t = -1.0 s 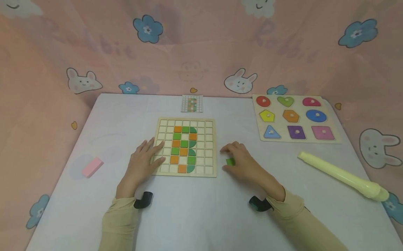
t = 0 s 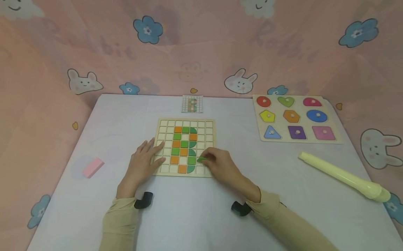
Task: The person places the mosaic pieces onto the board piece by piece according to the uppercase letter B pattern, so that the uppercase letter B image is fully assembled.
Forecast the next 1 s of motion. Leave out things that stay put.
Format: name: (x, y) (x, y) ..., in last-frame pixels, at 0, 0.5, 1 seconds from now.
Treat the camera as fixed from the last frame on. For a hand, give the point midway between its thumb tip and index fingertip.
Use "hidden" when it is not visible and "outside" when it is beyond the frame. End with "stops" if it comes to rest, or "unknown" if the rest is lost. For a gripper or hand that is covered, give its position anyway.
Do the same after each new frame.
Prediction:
green square mosaic tile: (201, 159) (181, 162) (173, 166)
right hand: (207, 161) (187, 162) (180, 165)

